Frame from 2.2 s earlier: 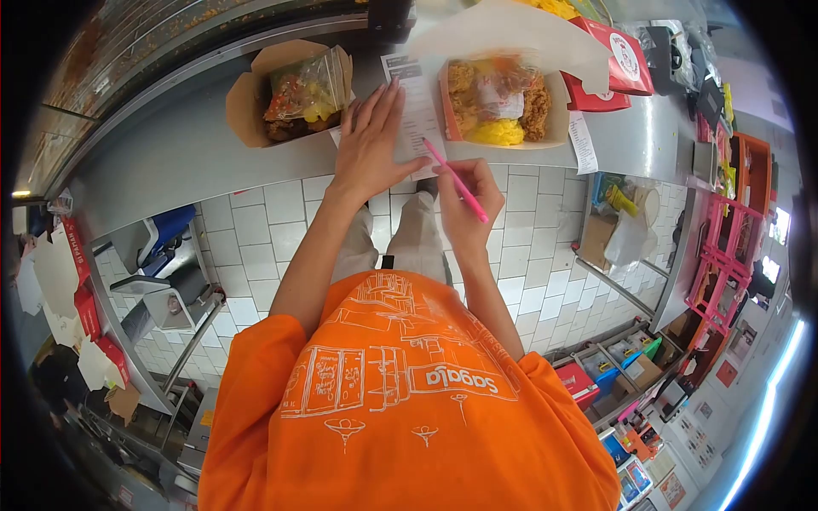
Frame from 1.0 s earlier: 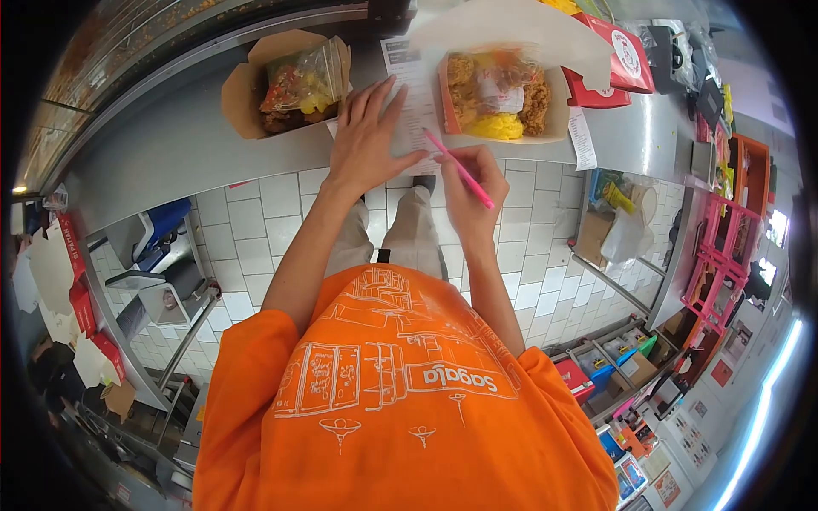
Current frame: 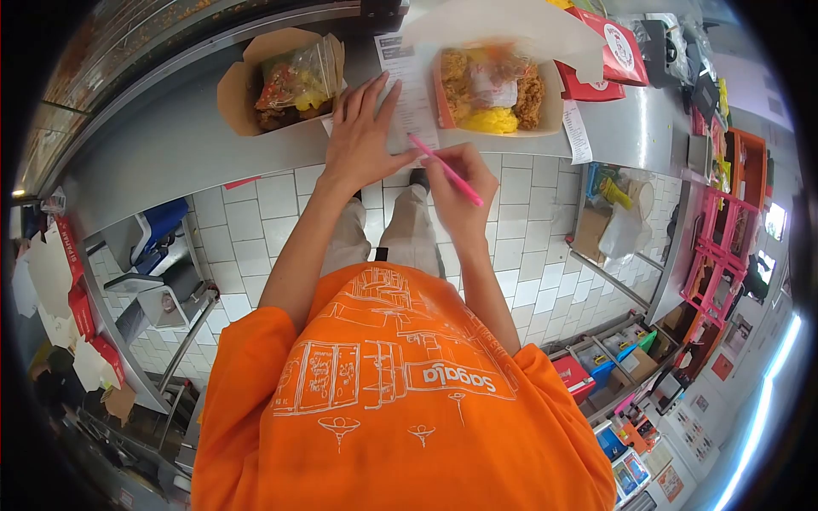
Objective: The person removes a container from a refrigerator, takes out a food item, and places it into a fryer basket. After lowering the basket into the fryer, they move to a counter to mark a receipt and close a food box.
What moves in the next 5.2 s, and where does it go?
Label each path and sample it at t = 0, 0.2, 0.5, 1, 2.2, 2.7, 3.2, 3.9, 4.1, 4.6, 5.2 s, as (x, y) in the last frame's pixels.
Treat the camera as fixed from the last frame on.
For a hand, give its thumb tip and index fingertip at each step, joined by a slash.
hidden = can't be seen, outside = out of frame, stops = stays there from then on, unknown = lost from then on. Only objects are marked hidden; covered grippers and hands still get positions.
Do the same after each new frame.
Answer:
pink pen: (446, 170) (476, 177) (461, 183) (448, 172) (425, 134) stops
left hand: (417, 151)/(401, 83) (418, 150)/(401, 85) (417, 148)/(402, 84) (415, 149)/(402, 83) (405, 136)/(383, 80) (402, 137)/(383, 82) (349, 172)/(351, 151) (317, 264)/(311, 270) (300, 237)/(298, 241) (226, 179)/(240, 201) (224, 183)/(240, 202)
right hand: (441, 158)/(448, 160) (464, 166)/(469, 165) (457, 182)/(461, 174) (445, 174)/(450, 173) (408, 170)/(424, 134) (408, 175)/(419, 137) (411, 168)/(425, 131) (464, 206)/(467, 197) (487, 172)/(475, 176) (495, 149)/(477, 168) (494, 149)/(483, 177)

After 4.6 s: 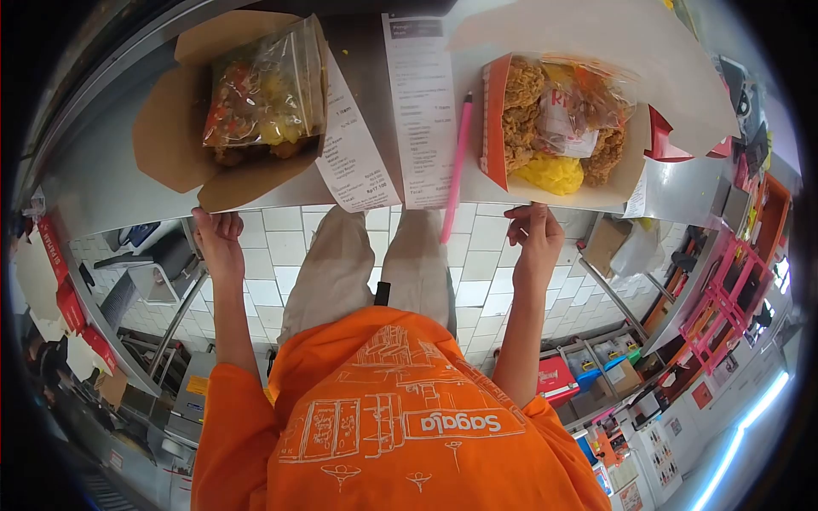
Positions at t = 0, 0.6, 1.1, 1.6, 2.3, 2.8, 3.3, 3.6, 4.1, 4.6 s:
white and orange "joy in every bite" food box: (560, 125) (560, 125) (560, 125) (560, 125) (560, 125) (560, 125) (571, 128) (567, 119) (565, 117) (536, 122)
left hand: (193, 208)/(214, 228) (193, 210)/(215, 227) (191, 211)/(217, 221) (192, 210)/(214, 234) (195, 202)/(210, 234) (203, 202)/(217, 235) (616, 195)/(715, 160) (636, 53)/(687, 36) (658, 96)/(640, 63) (502, 143)/(534, 98)
right hand: (544, 199)/(516, 216) (543, 198)/(521, 229) (547, 199)/(507, 230) (549, 198)/(506, 238) (533, 212)/(520, 244) (704, 207)/(726, 203) (706, 205)/(711, 203) (694, 220)/(700, 217) (718, 213)/(704, 186) (623, 230)/(641, 199)

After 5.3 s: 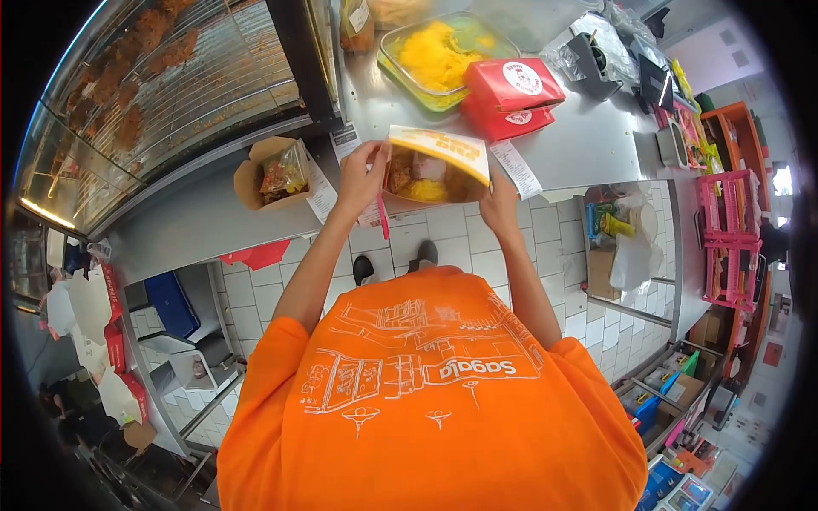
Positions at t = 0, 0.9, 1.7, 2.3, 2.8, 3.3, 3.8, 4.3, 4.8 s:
white and orange "joy in every bite" food box: (437, 166) (436, 168) (441, 159) (434, 156) (434, 157) (432, 155) (431, 150) (415, 153) (415, 152)
left hand: (385, 148)/(385, 147) (396, 155)/(393, 157) (416, 187)/(439, 142) (414, 172)/(436, 140) (412, 191)/(436, 155) (421, 189)/(444, 161) (435, 177)/(446, 152) stops
right hand: (486, 177)/(483, 159) (491, 191)/(486, 173) (461, 198)/(454, 147) (462, 180)/(448, 148) (460, 187)/(450, 153) (458, 190)/(448, 155) (472, 185)/(465, 158) (648, 127)/(643, 126) (625, 84)/(618, 82)

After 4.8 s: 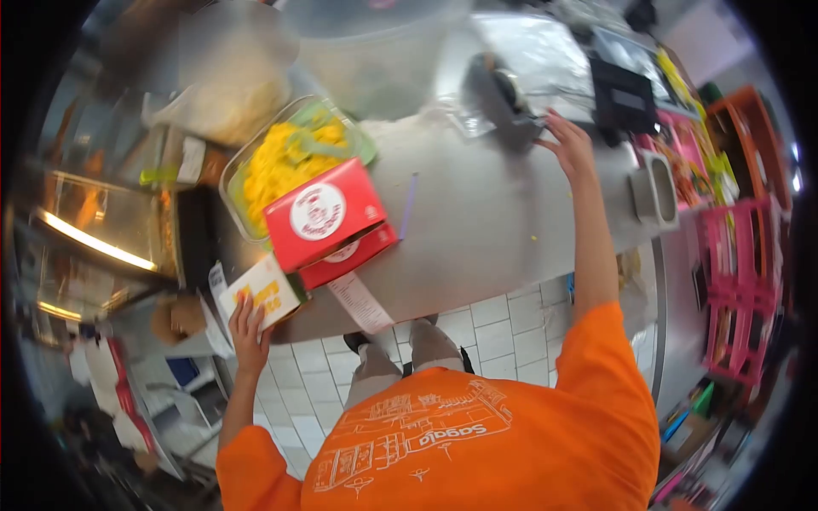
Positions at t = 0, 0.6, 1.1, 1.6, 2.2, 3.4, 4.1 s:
left hand: (270, 327)/(263, 306) (269, 328)/(258, 305) (267, 330)/(262, 312) (276, 325)/(259, 300) (323, 256)/(324, 220) (317, 256)/(328, 231) (321, 255)/(331, 232)
right hand: (551, 122)/(543, 121) (451, 226)/(444, 218) (276, 323)/(299, 289) (405, 287)/(406, 283) (540, 126)/(534, 125) (336, 247)/(372, 205) (569, 205)/(566, 200)

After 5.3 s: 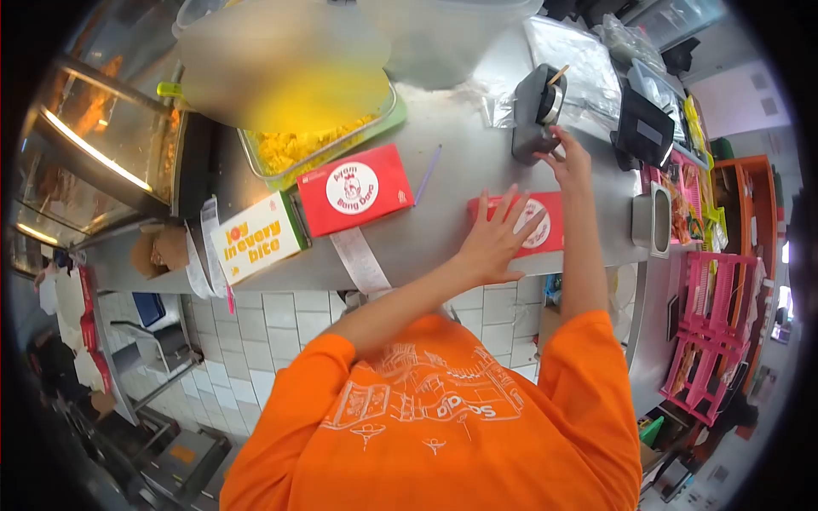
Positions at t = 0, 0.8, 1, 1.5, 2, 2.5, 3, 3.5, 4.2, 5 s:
pink pen: (230, 298) (230, 298) (230, 298) (230, 298) (230, 298) (230, 298) (230, 298) (230, 298) (252, 271) (308, 225)
white and orange "joy in every bite" food box: (261, 236) (261, 236) (261, 236) (261, 236) (261, 236) (261, 236) (261, 236) (318, 230) (321, 236) (349, 225)
red takeaway box with round logo: (355, 189) (356, 187) (359, 186) (349, 189) (566, 157) (566, 194) (546, 208) stops
long white receipt with dark header: (212, 248) (212, 248) (212, 248) (212, 248) (212, 248) (212, 248) (212, 248) (212, 248) (249, 236) (350, 248)
short white paper receipt: (360, 262) (360, 262) (360, 262) (360, 257) (527, 253) (541, 247) (544, 257) stops
purple pen: (428, 175) (428, 175) (428, 175) (428, 175) (428, 175) (428, 175) (428, 175) (434, 169) (462, 169) (462, 169)
left hand: (517, 268)/(535, 212) (345, 229)/(358, 194) (343, 229)/(365, 207) (363, 295)/(367, 276) (506, 267)/(513, 256) (536, 282)/(549, 246) (383, 270)/(366, 233) (415, 269)/(406, 213) (248, 261)/(248, 260) (328, 228)/(310, 216)
right hand: (555, 130)/(548, 131) (372, 215)/(392, 180) (367, 219)/(405, 183) (371, 216)/(337, 173) (573, 224)/(605, 151) (580, 245)/(594, 180) (547, 246)/(545, 189) (434, 187)/(429, 169) (260, 268)/(252, 250) (374, 264)/(360, 247)

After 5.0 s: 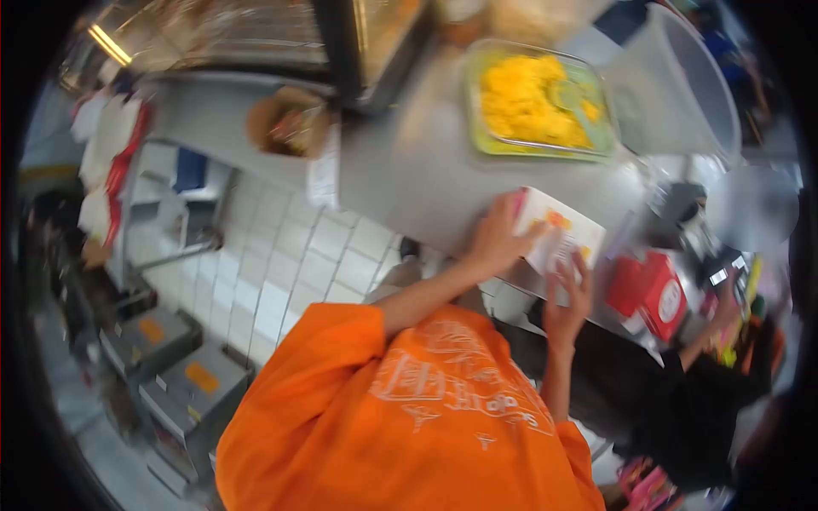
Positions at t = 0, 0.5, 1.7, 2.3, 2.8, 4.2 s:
pink pen: (519, 208) (413, 197) (412, 224) (467, 256) (450, 216) (454, 216)
long white receipt with dark header: (552, 253) (587, 254) stops
white printed order receipt: (325, 169) (325, 169) (384, 188) (446, 174) (430, 167) (432, 168)
left hand: (539, 223)/(518, 198) (438, 204)/(422, 193) (415, 240)/(418, 215) (442, 234)/(441, 217) (429, 205)/(421, 155) (429, 205)/(420, 152)
right hand: (560, 277)/(562, 258) (590, 274)/(592, 263) (415, 242)/(402, 220) (465, 219)/(459, 209) (442, 188)/(445, 187) (440, 197)/(443, 193)

